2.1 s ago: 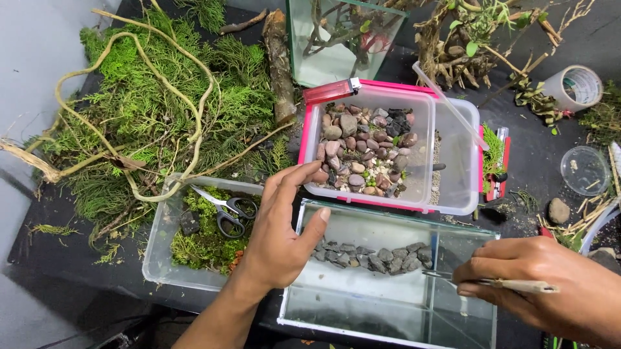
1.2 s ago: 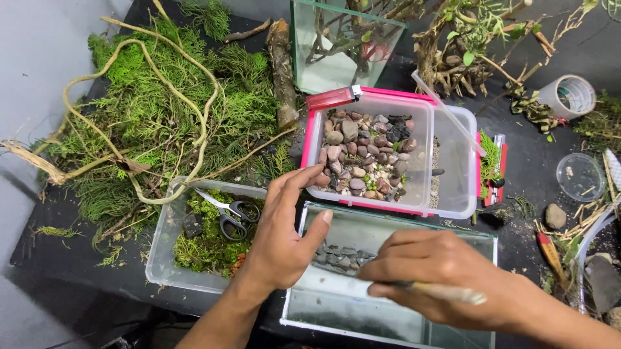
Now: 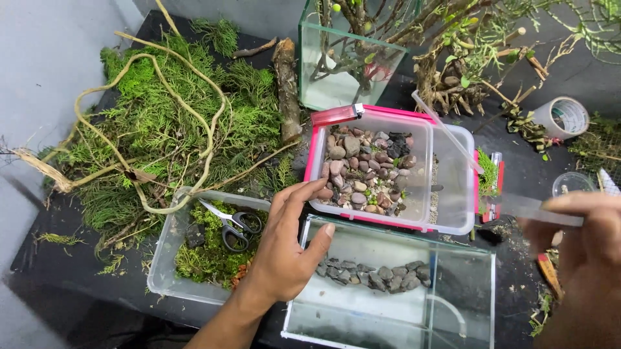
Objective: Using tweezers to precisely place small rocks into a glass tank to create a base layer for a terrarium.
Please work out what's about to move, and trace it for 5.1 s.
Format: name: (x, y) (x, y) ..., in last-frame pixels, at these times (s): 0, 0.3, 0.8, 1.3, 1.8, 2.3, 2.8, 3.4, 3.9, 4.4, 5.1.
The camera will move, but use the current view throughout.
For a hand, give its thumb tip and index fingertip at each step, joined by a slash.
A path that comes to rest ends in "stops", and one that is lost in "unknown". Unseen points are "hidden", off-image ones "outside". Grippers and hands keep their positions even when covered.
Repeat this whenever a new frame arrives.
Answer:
long metal tweezers: (529, 210) (503, 174) (500, 167) (484, 176) (471, 165) (472, 152) (486, 156) (462, 164) (480, 179) (468, 291) (458, 300)
small gray stone: hidden hidden hidden hidden hidden hidden hidden (345, 159) (383, 163) (352, 267) (354, 271)
right hand: (599, 208)/(544, 212) (478, 171)/(464, 158) (471, 161)/(459, 153) (471, 173)/(456, 170) (447, 157)/(432, 156) (462, 141)/(445, 148) (509, 144)/(488, 146) (432, 151)/(427, 157) (553, 193)/(529, 174) (441, 301)/(430, 286) (432, 310)/(420, 293)

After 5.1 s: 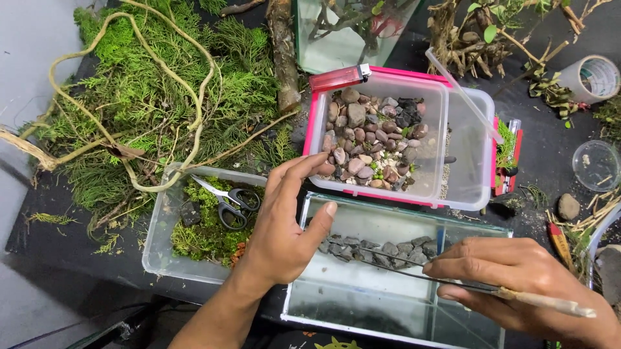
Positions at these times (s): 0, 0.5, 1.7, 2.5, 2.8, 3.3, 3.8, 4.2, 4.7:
long metal tweezers: (473, 285) (475, 288) (531, 164) (527, 182) (527, 169) (527, 178) (526, 185) (525, 143) (521, 159)
right hand: (442, 295)/(430, 276) (444, 299)/(429, 279) (560, 159)/(538, 156) (534, 170)/(514, 170) (544, 164)/(525, 157) (508, 162)/(496, 158) (491, 167)/(481, 165) (546, 122)/(522, 137) (561, 151)/(530, 152)

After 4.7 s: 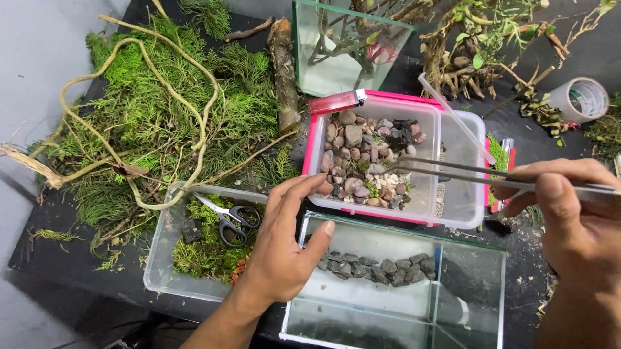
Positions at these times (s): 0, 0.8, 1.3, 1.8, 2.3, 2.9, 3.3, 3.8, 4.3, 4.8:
long metal tweezers: (509, 180) (507, 174) (514, 161) (520, 158) (513, 251) (428, 276) (476, 262) (518, 288) (490, 287) (426, 268)
small gray stone: hidden (402, 166) (401, 158) (408, 162) (394, 231) (321, 262) hidden hidden hidden hidden
right hand: (545, 175)/(518, 174) (513, 180)/(488, 168) (608, 172)/(565, 160) outside/(583, 166) (581, 294)/(561, 259) (389, 273)/(382, 267) (435, 261)/(422, 256) (491, 299)/(476, 280) (454, 295)/(441, 283) (394, 279)/(383, 268)

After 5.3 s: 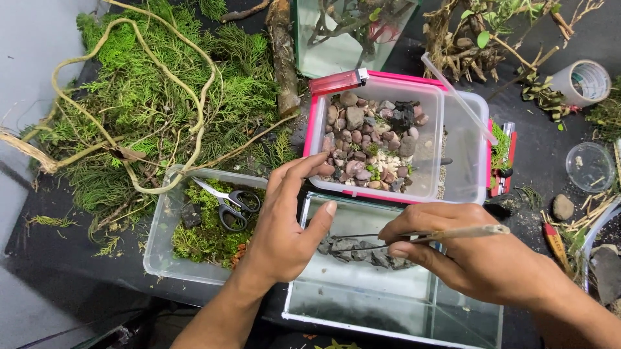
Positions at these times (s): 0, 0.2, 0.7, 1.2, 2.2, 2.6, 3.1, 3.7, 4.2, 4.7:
long metal tweezers: (419, 237) (417, 238) (418, 232) (489, 210) (516, 179) (513, 188) (516, 196) (488, 167) (483, 127) (464, 128)
right hand: (394, 251)/(383, 240) (393, 252)/(382, 243) (395, 247)/(383, 236) (561, 198)/(510, 198) (563, 186)/(525, 173) (567, 195)/(520, 186) (582, 199)/(541, 191) (479, 169)/(452, 163) (469, 109)/(450, 121) (440, 113)/(429, 125)

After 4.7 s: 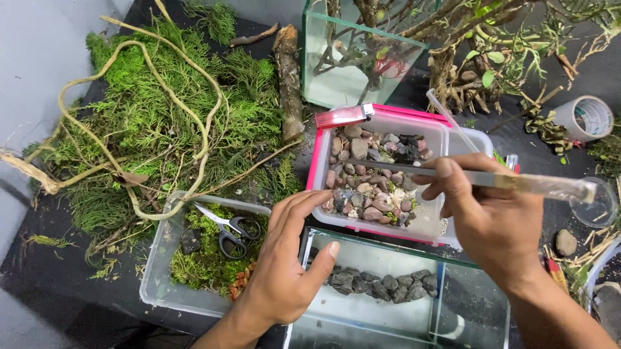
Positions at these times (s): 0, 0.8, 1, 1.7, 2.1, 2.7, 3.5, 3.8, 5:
long metal tweezers: (471, 177) (499, 241) (498, 262) (512, 286) (515, 292) (534, 320) (535, 316) (535, 315) (531, 306)
angular gray stone: hidden (361, 241) (357, 242) (395, 265) (402, 270) (432, 292) stops
right hand: (447, 162)/(435, 169) (570, 230)/(523, 239) (557, 262)/(515, 261) unknown

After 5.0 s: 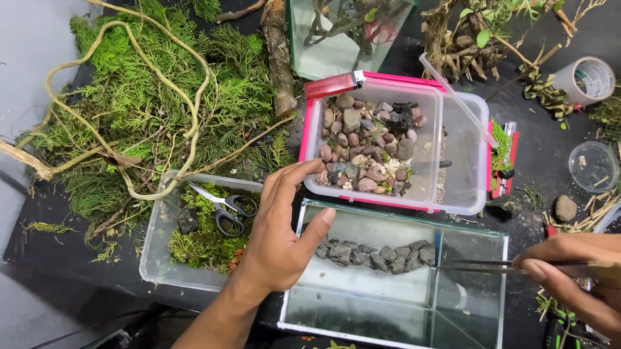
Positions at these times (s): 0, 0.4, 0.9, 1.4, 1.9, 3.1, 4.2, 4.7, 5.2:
long metal tweezers: (529, 268) (530, 257) (532, 260) (523, 192) (482, 171) (527, 271) (527, 258) (535, 257) (503, 205)
dark gray stone: hidden hidden hidden (334, 176) (332, 168) (418, 249) stops
right hand: (529, 263)/(517, 272) (510, 255)/(506, 256) (519, 259)/(507, 260) (600, 210)/(559, 195) (473, 162)/(461, 159) (593, 282)/(572, 293) (486, 250)/(487, 255) (494, 250)/(491, 253) (548, 210)/(508, 196)

